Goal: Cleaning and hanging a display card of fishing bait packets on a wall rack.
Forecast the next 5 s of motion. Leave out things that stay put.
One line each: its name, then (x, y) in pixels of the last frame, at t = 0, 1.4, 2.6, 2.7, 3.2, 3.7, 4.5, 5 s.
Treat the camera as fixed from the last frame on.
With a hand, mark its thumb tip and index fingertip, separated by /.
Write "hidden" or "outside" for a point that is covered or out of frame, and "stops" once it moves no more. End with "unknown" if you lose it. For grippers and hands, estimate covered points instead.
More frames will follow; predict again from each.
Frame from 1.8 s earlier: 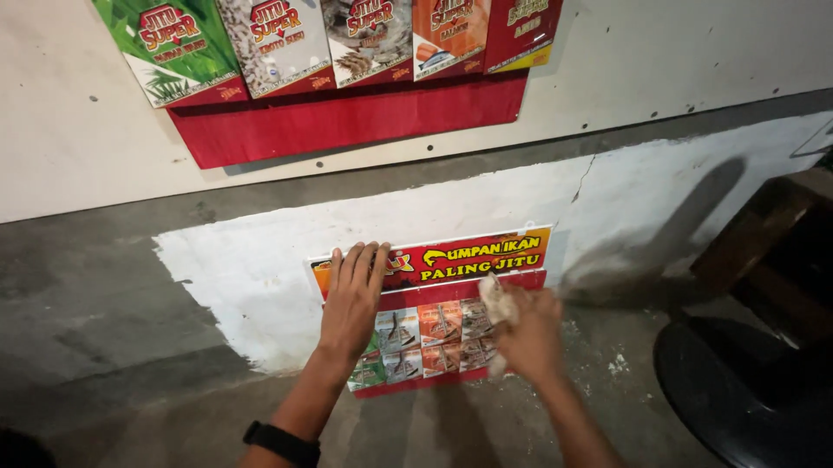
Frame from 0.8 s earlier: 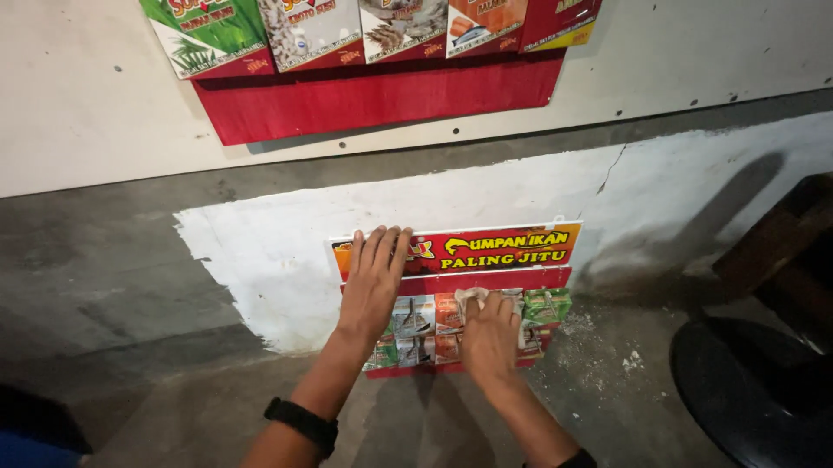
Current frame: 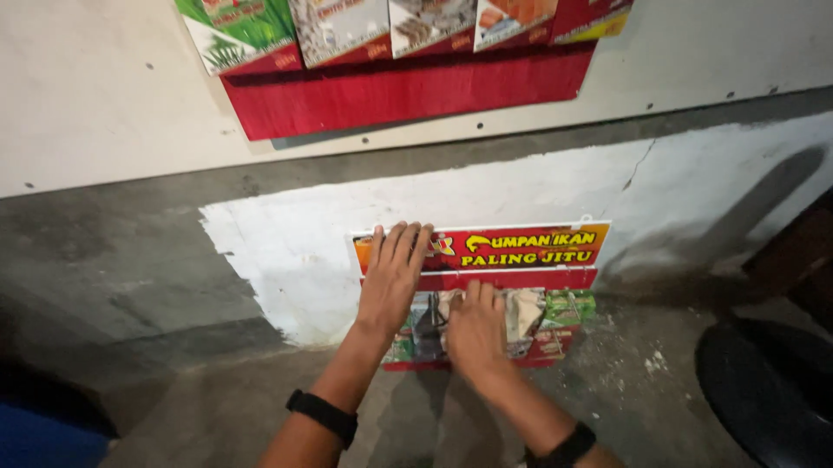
red display card of fishing bait packets: (476, 299) (477, 294) (473, 289) (473, 287) stops
off-white wiping cloth: (515, 313) (454, 306) (441, 318) (436, 332) (427, 347) (406, 335) (389, 364) (390, 365)
right hand: (454, 323)/(460, 299) (434, 336)/(445, 301) (401, 363)/(400, 342) (398, 379)/(388, 345) (436, 354)/(435, 322) (417, 346)/(415, 319) (406, 369)/(411, 350) (393, 363)/(401, 350)

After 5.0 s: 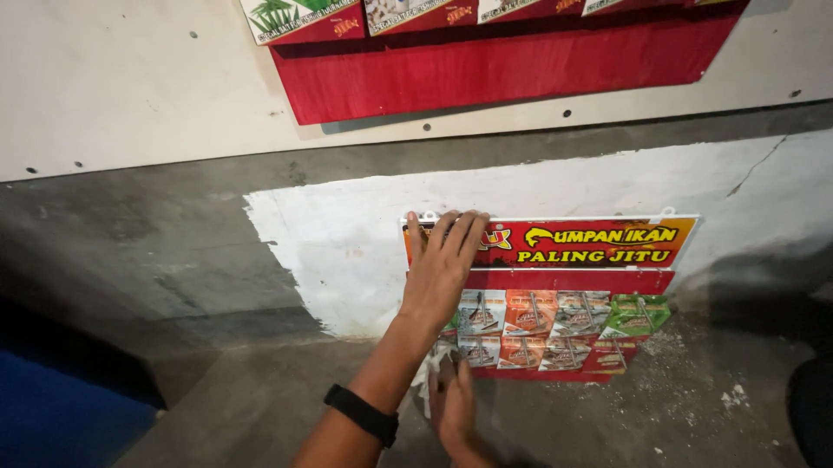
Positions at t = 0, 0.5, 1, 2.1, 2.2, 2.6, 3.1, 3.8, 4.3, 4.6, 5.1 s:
off-white wiping cloth: (431, 369) (434, 360) (498, 354) (530, 374) (535, 359) (533, 387) (565, 362) (576, 365) (615, 367) (626, 375) (618, 385)
right hand: (433, 368)/(443, 354) (441, 381)/(446, 351) (491, 374)/(500, 349) (545, 383)/(557, 356) (542, 375)/(552, 346) (549, 395)/(554, 371) (580, 375)/(586, 346) (582, 383)/(596, 362) (576, 389)/(598, 338) (591, 372)/(597, 330) (648, 396)/(666, 378)

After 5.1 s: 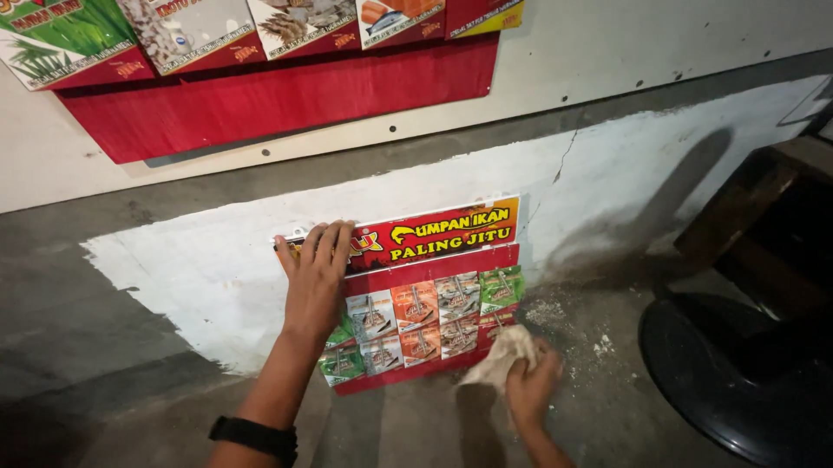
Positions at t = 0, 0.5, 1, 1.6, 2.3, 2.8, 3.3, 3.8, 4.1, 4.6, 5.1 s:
red display card of fishing bait packets: (411, 296) (412, 294) (411, 290) (401, 300) (395, 302) (403, 296) stops
off-white wiping cloth: (502, 358) (485, 358) (376, 400) (351, 364) (370, 263) (386, 255) (404, 240) (350, 269) (298, 289) (330, 303) (321, 374)
left hand: (328, 275)/(346, 223) (330, 273)/(346, 224) (327, 276)/(345, 224) (325, 277)/(341, 220) (334, 272)/(336, 224) (335, 295)/(335, 259) (367, 298)/(328, 255) (320, 294)/(334, 260) (293, 320)/(271, 291) (323, 322)/(311, 299) (315, 371)/(312, 370)
right hand: (526, 361)/(538, 342) (491, 349)/(504, 341) (383, 387)/(408, 372) (365, 357)/(364, 330) (402, 249)/(394, 228) (417, 283)/(359, 266) (422, 246)/(419, 218) (435, 263)/(403, 225) (437, 264)/(408, 227) (438, 267)/(407, 226) (429, 267)/(407, 228)

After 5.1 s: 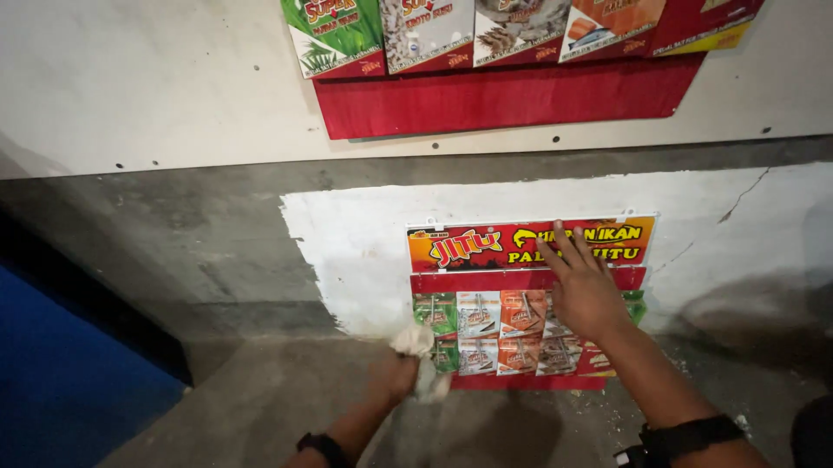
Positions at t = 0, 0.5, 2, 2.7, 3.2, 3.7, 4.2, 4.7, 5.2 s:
red display card of fishing bait packets: (526, 303) (528, 305) (526, 304) (522, 300) (520, 301) (524, 299) (532, 314) (527, 334) (601, 317)
off-white wiping cloth: (420, 358) (453, 332) (427, 370) (447, 393) (553, 395) (577, 423) (560, 417) (560, 417) hidden
left hand: (417, 353)/(412, 352) (466, 352)/(448, 330) (428, 398)/(423, 371) (438, 389)/(433, 383) (571, 379)/(555, 370) (610, 454)/(596, 433) (455, 252)/(431, 241) (429, 264)/(417, 252) (461, 244)/(460, 228)
right hand: (557, 284)/(542, 240) (557, 288)/(541, 238) (553, 283)/(541, 240) (550, 284)/(536, 243) (546, 282)/(534, 243) (567, 281)/(551, 257) (656, 249)/(687, 223) (648, 255)/(656, 242) (828, 281)/(800, 249)

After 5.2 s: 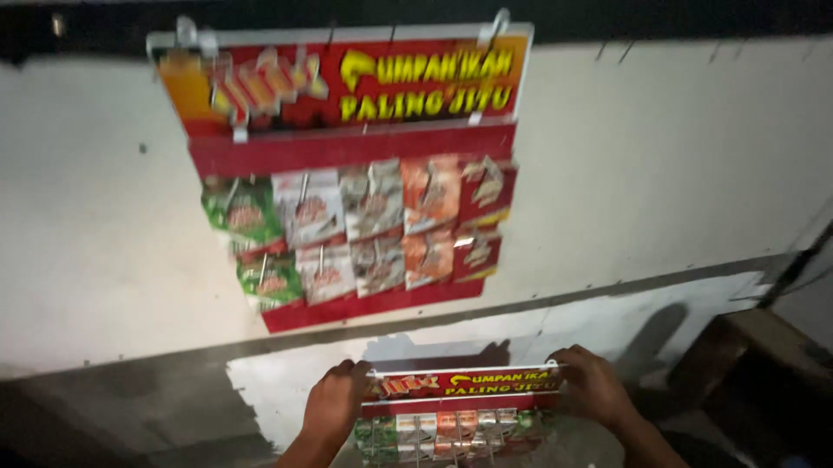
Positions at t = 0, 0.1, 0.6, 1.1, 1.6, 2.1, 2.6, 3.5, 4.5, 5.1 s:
red display card of fishing bait packets: (456, 419) (467, 411) (572, 330) outside outside outside outside outside stops
left hand: (368, 382)/(367, 370) (369, 384)/(371, 366) (419, 299)/(419, 264) outside outside (814, 54)/(785, 47) (795, 38)/(778, 43) (797, 31)/(777, 43) (789, 41)/(779, 47) (791, 44)/(779, 47)
right hand: (569, 376)/(554, 359) (573, 379)/(571, 348) (761, 283)/(741, 265) outside outside outside outside outside outside outside

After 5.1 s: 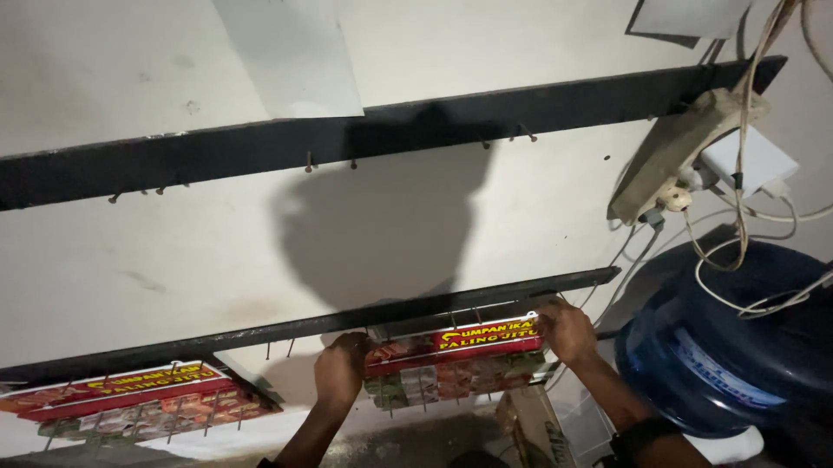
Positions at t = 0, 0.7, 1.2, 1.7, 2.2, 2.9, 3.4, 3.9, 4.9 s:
red display card of fishing bait packets: (453, 361) (447, 351) (448, 354) (451, 358) (453, 354) (455, 360) (456, 363) (461, 365) (466, 387)
left hand: (366, 346)/(368, 340) (364, 342)/(365, 337) (364, 340)/(362, 336) (368, 348)/(367, 335) (363, 346)/(366, 331) (360, 346)/(362, 331) (363, 344)/(366, 331) (376, 352)/(374, 336) (523, 433)/(488, 434)
right hand: (541, 320)/(536, 311) (540, 316)/(533, 304) (541, 312)/(534, 303) (538, 325)/(527, 301) (536, 320)/(532, 314) (530, 319)/(533, 309) (540, 316)/(534, 304) (538, 328)/(532, 300) (600, 431)/(606, 434)

